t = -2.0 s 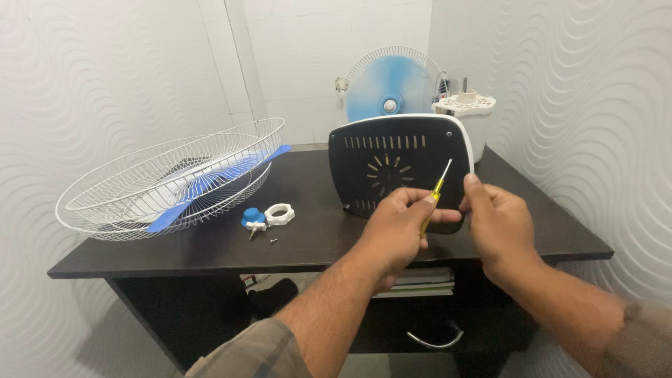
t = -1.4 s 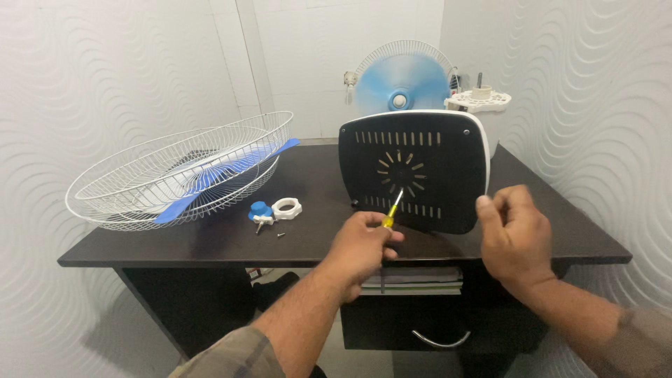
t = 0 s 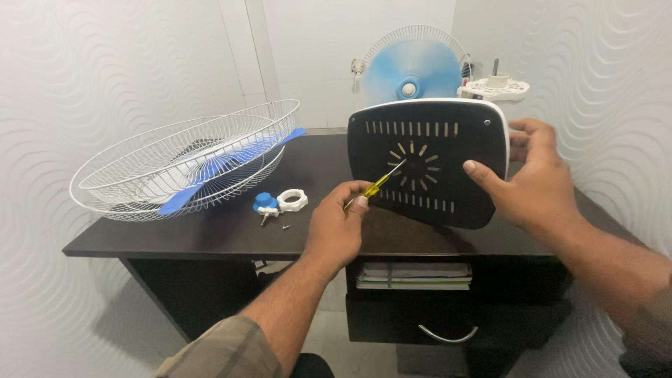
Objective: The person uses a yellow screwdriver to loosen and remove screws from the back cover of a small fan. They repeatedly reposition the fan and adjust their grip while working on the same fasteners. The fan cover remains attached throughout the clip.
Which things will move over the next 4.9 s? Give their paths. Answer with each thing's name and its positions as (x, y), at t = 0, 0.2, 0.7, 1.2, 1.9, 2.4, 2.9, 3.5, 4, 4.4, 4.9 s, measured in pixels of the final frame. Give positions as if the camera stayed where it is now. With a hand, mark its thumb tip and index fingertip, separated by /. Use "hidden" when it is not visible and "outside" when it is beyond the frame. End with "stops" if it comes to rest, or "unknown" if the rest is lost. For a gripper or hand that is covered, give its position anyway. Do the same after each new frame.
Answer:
yellow screwdriver: (376, 186) (389, 182) (409, 180) (452, 160) (436, 149) (433, 136) (436, 140) (435, 136) (430, 137) (433, 130) (416, 131)
white fan body with black vented base cover: (428, 162) (436, 160) (433, 158) (421, 149) (421, 155) stops
small metal cover screw: (487, 123) (487, 123) (487, 123) (487, 123) (487, 123) (487, 123) (474, 115) (477, 116) (473, 120) stops
left hand: (366, 199)/(369, 187) (377, 196)/(382, 184) (397, 201)/(402, 182) (432, 179)/(437, 166) (418, 164)/(423, 153) (424, 147)/(423, 139) (424, 159)/(427, 141) (416, 134)/(412, 133) (419, 134)/(409, 152) (418, 131)/(406, 128) (400, 133)/(393, 133)
right hand: (473, 163)/(517, 129) (479, 165)/(492, 149) (472, 177)/(475, 157) (463, 181)/(461, 174) (471, 144)/(487, 112) (470, 126)/(472, 114) (468, 127)/(471, 117) (471, 127)/(474, 119) (470, 131)/(473, 122) (472, 135)/(475, 123) (469, 133)/(470, 108)

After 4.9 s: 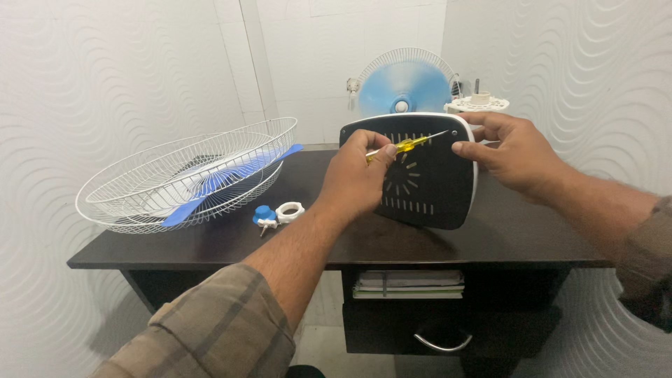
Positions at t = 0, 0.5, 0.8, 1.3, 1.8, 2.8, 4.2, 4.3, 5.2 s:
yellow screwdriver: (406, 145) (412, 146) (415, 147) (422, 154) (430, 150) (430, 154) (436, 156) stops
left hand: (391, 147)/(385, 147) (396, 149)/(389, 150) (400, 149)/(390, 149) (411, 158)/(404, 175) (427, 161)/(418, 156) (433, 154)/(416, 167) (431, 167)/(414, 172) (431, 161)/(427, 180) (430, 161)/(422, 188)

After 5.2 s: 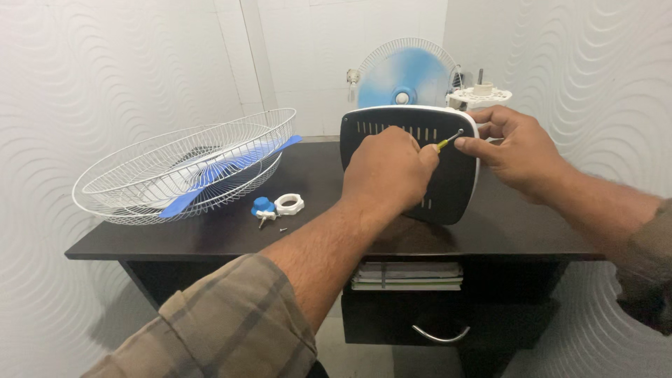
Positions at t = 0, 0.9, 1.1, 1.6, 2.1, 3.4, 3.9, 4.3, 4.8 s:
yellow screwdriver: (439, 146) (433, 153) (441, 149) (438, 152) (436, 153) (435, 151) (433, 161) (436, 147) (436, 158)
left hand: (430, 151)/(422, 179) (434, 160)/(419, 167) (436, 155)/(429, 182) (448, 161)/(434, 178) (428, 149)/(433, 177) (438, 159)/(422, 169) (427, 149)/(433, 171) (437, 151)/(429, 170) (451, 161)/(433, 167)

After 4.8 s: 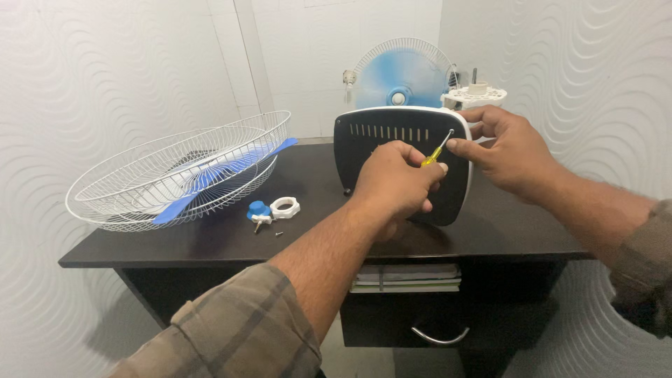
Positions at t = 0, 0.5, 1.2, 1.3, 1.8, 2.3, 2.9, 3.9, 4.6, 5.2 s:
yellow screwdriver: (430, 160) (429, 155) (429, 162) (428, 163) (436, 151) (425, 175) (428, 174) (497, 136) stops
left hand: (445, 163)/(428, 169) (427, 147)/(429, 165) (425, 147)/(434, 176) (428, 145)/(434, 172) (431, 151)/(437, 170) (420, 155)/(437, 174) (425, 155)/(426, 163) (439, 134)/(433, 122) (440, 134)/(431, 128) (436, 123)/(446, 146)
right hand: (451, 146)/(456, 122) (454, 144)/(457, 120) (451, 146)/(456, 123) (450, 145)/(456, 122) (451, 145)/(455, 121) (450, 148)/(457, 118) (443, 172)/(463, 165) (453, 166)/(475, 157) (451, 170)/(474, 159) (452, 173)/(475, 161)

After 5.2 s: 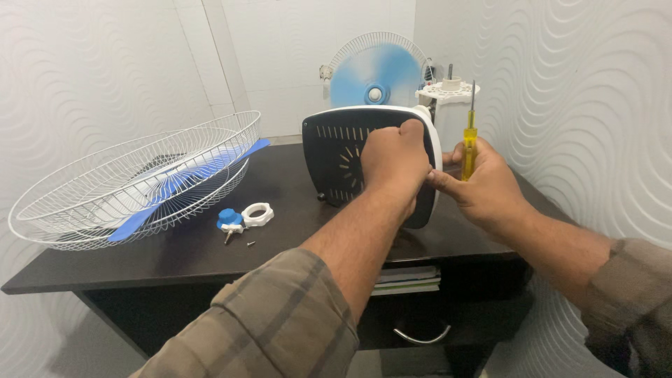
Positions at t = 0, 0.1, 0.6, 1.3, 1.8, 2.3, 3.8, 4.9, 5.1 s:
yellow screwdriver: (469, 136) (472, 136) (476, 138) (440, 155) (336, 216) (333, 223) stops
small metal cover screw: hidden hidden hidden (288, 199) hidden hidden (239, 240) stops
left hand: (411, 123)/(422, 146) (412, 124)/(425, 142) (345, 162)/(356, 175) (297, 197)/(298, 204) (257, 237)/(254, 230) (258, 243)/(255, 239) (294, 242)/(257, 242) (270, 231)/(268, 226) (270, 232)/(267, 226)
right hand: (429, 173)/(452, 161) (431, 172)/(452, 161) (429, 171)/(452, 159) (407, 163)/(429, 147) (338, 230)/(354, 235) stops

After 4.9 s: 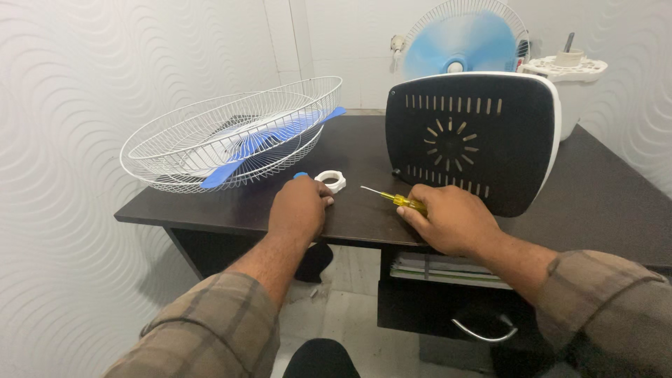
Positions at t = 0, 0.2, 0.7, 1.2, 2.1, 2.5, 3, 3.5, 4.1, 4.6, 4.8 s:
yellow screwdriver: (399, 200) (399, 200) (401, 197) (408, 179) (378, 191) (383, 193) (384, 193) (394, 205) (393, 195) (402, 140) (395, 136)
white fan body with black vented base cover: (470, 142) (470, 142) (470, 142) (470, 142) (470, 142) (465, 143) (500, 149) (499, 146) (501, 143) (495, 148) (498, 148)
left hand: (332, 200)/(330, 195) (332, 201)/(329, 194) (340, 194)/(323, 177) (413, 183)/(411, 191) (388, 181)/(382, 192) (394, 187)/(384, 194) (397, 186)/(388, 193) (403, 199)/(397, 208) (402, 186)/(399, 195) (409, 148)/(403, 144) (398, 147)/(394, 132)
right hand: (401, 212)/(418, 218) (401, 213)/(418, 218) (402, 210)/(418, 216) (409, 200)/(420, 207) (492, 180)/(525, 161) (494, 193)/(518, 174) (539, 193)/(551, 179) (546, 190)/(550, 177) (593, 93)/(653, 62) (464, 137)/(489, 72) (469, 138)/(494, 81)

